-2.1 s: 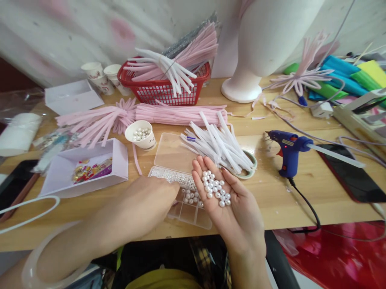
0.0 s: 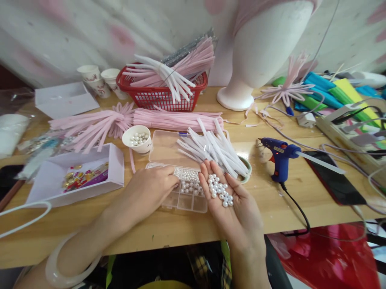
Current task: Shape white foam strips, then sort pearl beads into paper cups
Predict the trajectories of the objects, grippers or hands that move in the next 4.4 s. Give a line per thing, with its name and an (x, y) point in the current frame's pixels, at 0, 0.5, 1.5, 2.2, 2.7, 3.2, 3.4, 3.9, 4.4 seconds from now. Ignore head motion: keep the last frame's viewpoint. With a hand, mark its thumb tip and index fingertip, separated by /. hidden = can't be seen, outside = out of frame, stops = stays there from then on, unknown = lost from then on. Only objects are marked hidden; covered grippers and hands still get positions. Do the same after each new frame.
handful of white pearl beads: (220, 190) (191, 203) hidden hidden (207, 180) (196, 183) (198, 188) hidden hidden
left hand: (172, 182)/(176, 187) (176, 196)/(190, 195) (145, 212)/(155, 207) (146, 207)/(156, 202) (144, 207)/(156, 202) (153, 211)/(163, 206) (149, 211)/(161, 207) (108, 202)/(114, 192) (93, 211)/(94, 208)
right hand: (223, 176)/(211, 162) (191, 180)/(183, 173) (232, 166)/(245, 190) (227, 163)/(240, 184) (211, 163)/(216, 161) (197, 164)/(198, 159) (200, 166)/(201, 163) (195, 158)/(204, 178) (162, 149)/(174, 175)

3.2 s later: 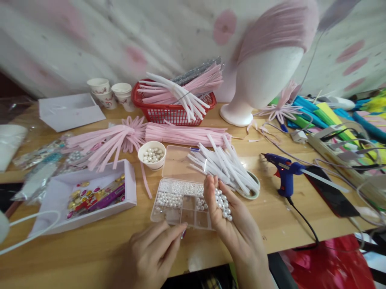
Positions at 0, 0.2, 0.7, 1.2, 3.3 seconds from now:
lavender box of colorful gems: (88, 196) (88, 196) (88, 196) (88, 196) (82, 207)
handful of white pearl beads: (223, 205) (225, 209) hidden hidden (99, 192)
left hand: (174, 234)/(185, 227) (171, 234)/(183, 229) (128, 227)/(136, 216) (108, 237)/(111, 234) (91, 229)/(90, 226)
right hand: (218, 184)/(217, 178) (219, 184)/(221, 182) (214, 176)/(227, 198) (185, 168)/(200, 196) (215, 179)/(217, 169)

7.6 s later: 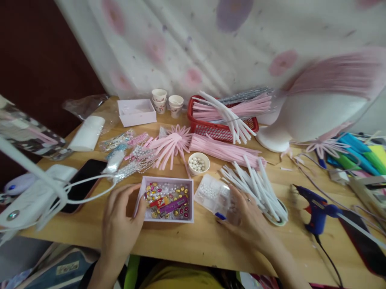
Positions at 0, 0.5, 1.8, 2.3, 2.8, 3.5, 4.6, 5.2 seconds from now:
clear plastic bead organizer box: (217, 198) (223, 201) (168, 202) (164, 195) (191, 202) (194, 197) (168, 208) (160, 198)
lavender box of colorful gems: (166, 200) (166, 199) (168, 221) (166, 211) hidden hidden (129, 211) (158, 215)
left hand: (141, 196)/(140, 186) (142, 192)/(141, 179) (134, 195)/(142, 184) (130, 194)/(135, 179) (171, 232)/(158, 196) (176, 222)/(163, 203) (157, 227)/(149, 181) (115, 209)/(130, 176)
right hand: (222, 214)/(226, 184) (233, 219)/(236, 188) (197, 206)/(207, 183) (185, 208)/(204, 177) unknown

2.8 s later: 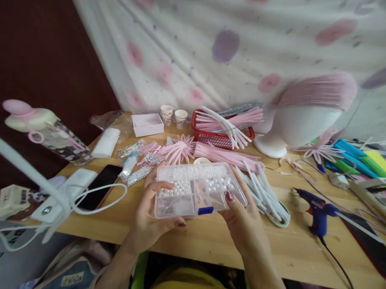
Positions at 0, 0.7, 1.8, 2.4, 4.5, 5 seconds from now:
clear plastic bead organizer box: (199, 189) (201, 187) (180, 203) (172, 198) (145, 108) (143, 108)
lavender box of colorful gems: hidden hidden (148, 202) (171, 209) (147, 119) (145, 119)
left hand: (183, 215)/(172, 187) (187, 208)/(176, 192) (170, 218)/(164, 178) (136, 201)/(144, 178) unknown

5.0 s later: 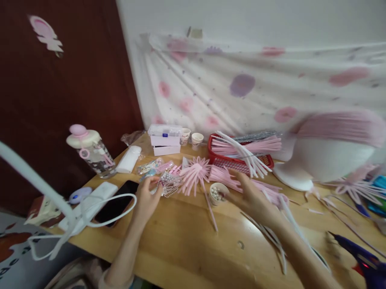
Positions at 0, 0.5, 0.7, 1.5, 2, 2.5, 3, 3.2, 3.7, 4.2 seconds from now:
paper cup of pearl beads: (218, 193) (219, 192) (216, 162) (189, 147) (190, 144) stops
fanned bundle of pink strips: (194, 173) (194, 173) (194, 173) (194, 173) (179, 148) (186, 153) (192, 159) stops
small bag of white pearls: (155, 194) (155, 194) (155, 194) (155, 194) (155, 194) (157, 192) (157, 204) (172, 204) (204, 207) (198, 205)
small bag of white pearls: (169, 180) (169, 180) (169, 180) (169, 180) (169, 180) (169, 180) (170, 176) (194, 198) (220, 216) (223, 218)
left hand: (160, 183)/(159, 179) (184, 216)/(191, 210) (168, 213)/(172, 203) (188, 208)/(196, 206) (154, 181)/(160, 177) (151, 193)/(154, 184) (153, 213)/(155, 207) (172, 211)/(172, 207) (208, 213)/(204, 208) (203, 210)/(195, 201)
right hand: (221, 189)/(225, 168) (216, 197)/(218, 186) (212, 166)/(216, 158) (189, 151)/(191, 147) (185, 168)/(181, 167) (185, 170)/(182, 172) (174, 181)/(170, 178) (197, 197)/(188, 193) (226, 221)/(223, 208) (227, 221)/(223, 209)

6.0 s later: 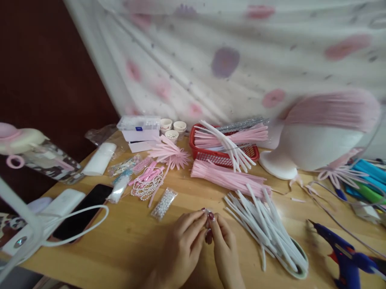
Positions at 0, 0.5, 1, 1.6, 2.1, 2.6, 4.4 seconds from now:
small bag of white pearls: (208, 215) (197, 217) (196, 220) (203, 206) (195, 199) (198, 207) (220, 223)
slim bag of tiny white beads: hidden hidden hidden (137, 188) (127, 205) (145, 200) (153, 206)
left hand: (201, 229)/(213, 214) (160, 156)/(157, 152) unknown
right hand: (209, 215)/(205, 229) (206, 214)/(206, 233) (205, 217)/(203, 237) (212, 208)/(212, 225) (204, 202)/(205, 213) (208, 207)/(209, 221) (232, 230)/(225, 240)

